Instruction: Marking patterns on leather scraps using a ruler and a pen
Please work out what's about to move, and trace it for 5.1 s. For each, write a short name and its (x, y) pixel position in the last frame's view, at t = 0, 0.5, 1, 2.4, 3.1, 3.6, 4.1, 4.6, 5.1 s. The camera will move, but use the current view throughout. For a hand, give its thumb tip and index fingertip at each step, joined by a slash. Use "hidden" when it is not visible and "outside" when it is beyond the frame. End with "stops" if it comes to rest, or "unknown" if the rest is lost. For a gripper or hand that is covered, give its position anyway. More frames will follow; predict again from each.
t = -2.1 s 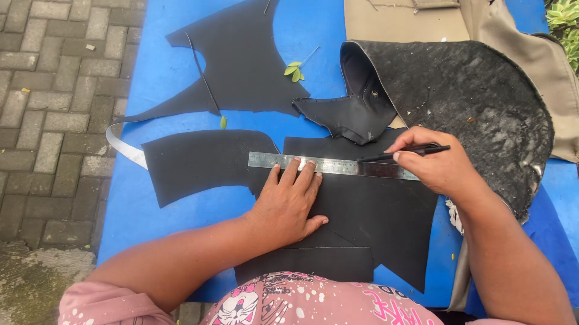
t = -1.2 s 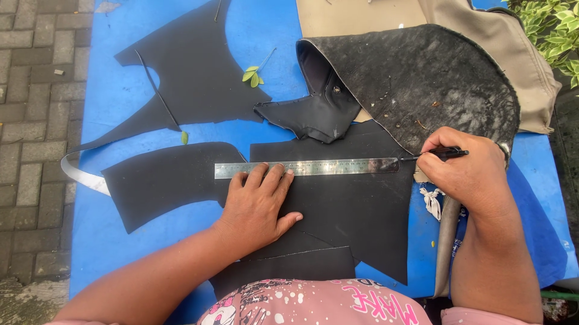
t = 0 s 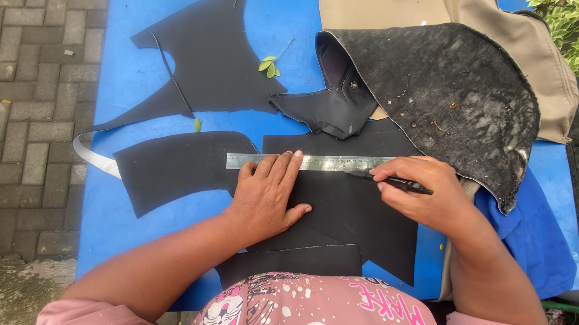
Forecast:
black pen: (389, 181) (416, 176) (456, 168) (328, 147) (421, 155) (458, 161) (453, 167) (404, 160) (260, 141)
left hand: (309, 208)/(300, 154) (311, 207)/(300, 154) (311, 207)/(300, 154) (309, 208)/(300, 168) stops
right hand: (381, 182)/(377, 181) (417, 180)/(405, 176) (458, 176)/(444, 171) (320, 149)/(317, 145) (416, 157)/(405, 155) (456, 164)/(449, 163) (448, 172)/(446, 170) (397, 162)/(388, 159) (255, 146)/(249, 140)

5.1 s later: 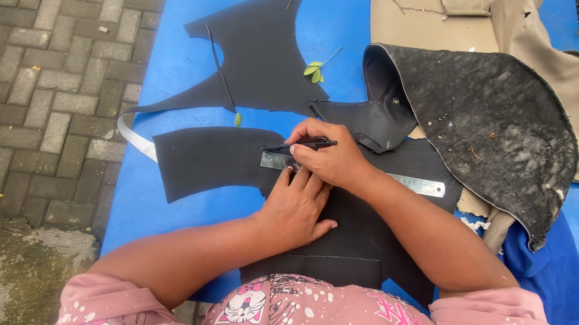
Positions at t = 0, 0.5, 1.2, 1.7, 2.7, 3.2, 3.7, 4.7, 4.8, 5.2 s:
black pen: (300, 145) (333, 146) (478, 182) (481, 198) (491, 201) (496, 188) (496, 199) (374, 205) (372, 204) (414, 204)
left hand: (335, 225)/(330, 177) (335, 223)/(331, 179) (336, 225)/(330, 176) (337, 224)/(331, 178) (337, 224)/(330, 174) (337, 224)/(330, 173) (336, 224)/(330, 173) (326, 208)/(336, 161) (323, 207)/(339, 161) (331, 216)/(337, 175)
right hand: (294, 150)/(289, 143) (325, 151)/(320, 146) (471, 184)/(462, 181) (477, 203)/(468, 200) (489, 207)/(476, 203) (495, 192)/(482, 185) (495, 204)/(486, 201) (361, 206)/(358, 200) (357, 204)/(355, 200) (402, 201)/(401, 203)

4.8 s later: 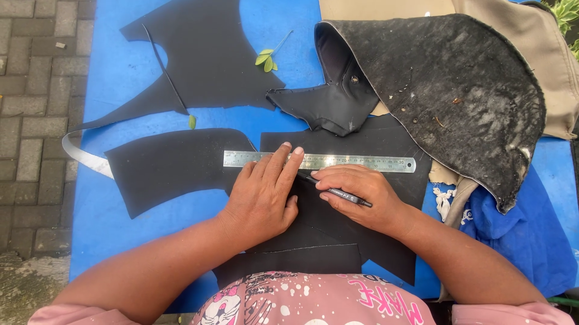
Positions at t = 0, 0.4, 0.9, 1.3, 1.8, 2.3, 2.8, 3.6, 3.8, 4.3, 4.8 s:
black pen: (334, 190) (376, 183) (259, 171) (282, 173) (278, 172) (316, 172) (260, 143) (402, 158) (442, 164) (454, 160) (440, 177)
left hand: (293, 198)/(299, 150) (302, 206)/(301, 164) (313, 227)/(299, 183) (311, 225)/(299, 181) (310, 226)/(299, 181) (310, 230)/(297, 207) (306, 218)/(293, 168) (306, 212)/(292, 164) stops
right hand: (319, 192)/(316, 188) (365, 182)/(364, 184) (254, 173)/(248, 170) (274, 175)/(270, 174) (269, 176)/(266, 174) (306, 175)/(304, 174) (254, 150)/(247, 145) (395, 159)/(388, 154) (442, 169)/(429, 167) (450, 165)/(441, 163) (437, 180)/(429, 180)

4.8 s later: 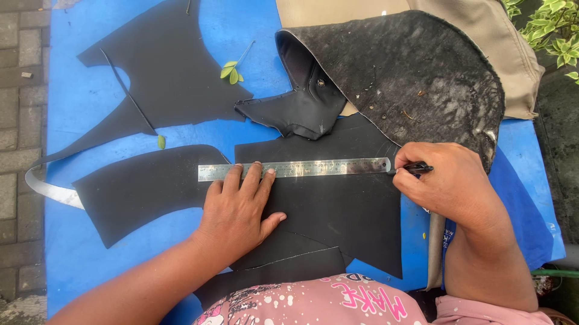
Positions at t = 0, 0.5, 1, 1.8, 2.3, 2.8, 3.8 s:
black pen: (412, 169) (314, 198) (337, 187) (434, 152) (393, 150) (321, 153) (320, 144)
left hand: (286, 216)/(270, 171) (284, 216)/(265, 157) (285, 216)/(268, 168) (286, 215)/(268, 167) (283, 214)/(267, 171) (285, 219)/(270, 175) (287, 220)/(268, 179)
right hand: (409, 172)/(402, 174) (305, 204)/(300, 198) (324, 190)/(322, 190) (433, 159)/(417, 160) (380, 155)/(375, 151) (322, 153)/(319, 143) (319, 144)/(312, 141)

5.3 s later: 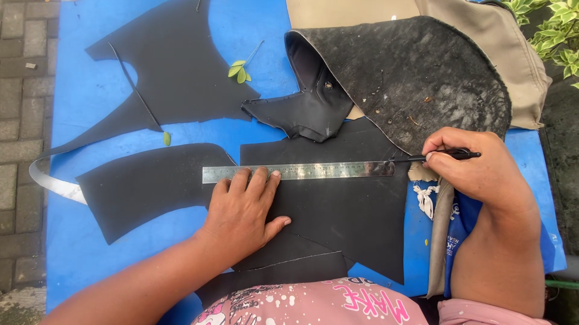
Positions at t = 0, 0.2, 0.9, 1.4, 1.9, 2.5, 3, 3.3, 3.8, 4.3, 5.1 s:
black pen: (438, 157) (434, 164) (343, 192) (380, 185) (406, 179) (426, 159) (394, 146) (335, 155) (230, 159) (280, 148) (398, 156)
right hand: (435, 159)/(427, 161) (436, 165)/(427, 167) (341, 194)/(336, 187) (386, 191)/(374, 189) (405, 183)/(398, 184) (426, 156)/(419, 159) (385, 137)/(383, 142) (332, 158)/(331, 147) (228, 161)/(224, 152) (278, 150)/(273, 147) (399, 154)/(391, 156)

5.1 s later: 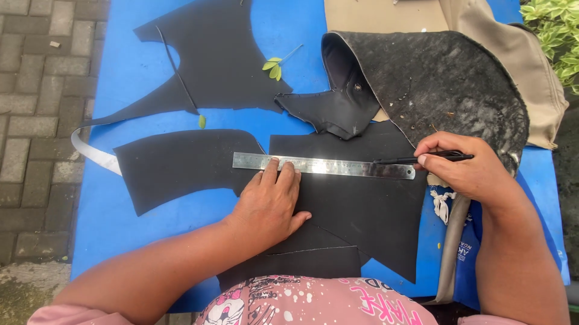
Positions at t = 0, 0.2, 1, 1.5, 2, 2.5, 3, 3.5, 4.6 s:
black pen: (422, 159) (444, 165) (442, 190) (445, 183) (466, 181) (390, 179) (316, 167) (288, 199) (348, 195)
left hand: (312, 216)/(294, 170) (309, 217)/(295, 169) (309, 216)/(297, 168) (309, 216)/(296, 168) (309, 217)/(295, 169) (304, 193)/(298, 155) (272, 170)/(270, 149) (267, 135)/(282, 129) (280, 144)/(282, 137)
right hand: (424, 158)/(416, 159) (445, 164)/(438, 164) (447, 195)/(435, 193) (441, 182)/(437, 183) (470, 182)/(459, 180) (388, 183)/(385, 173) (304, 164)/(306, 162) (264, 193)/(264, 188) (342, 198)/(341, 194)

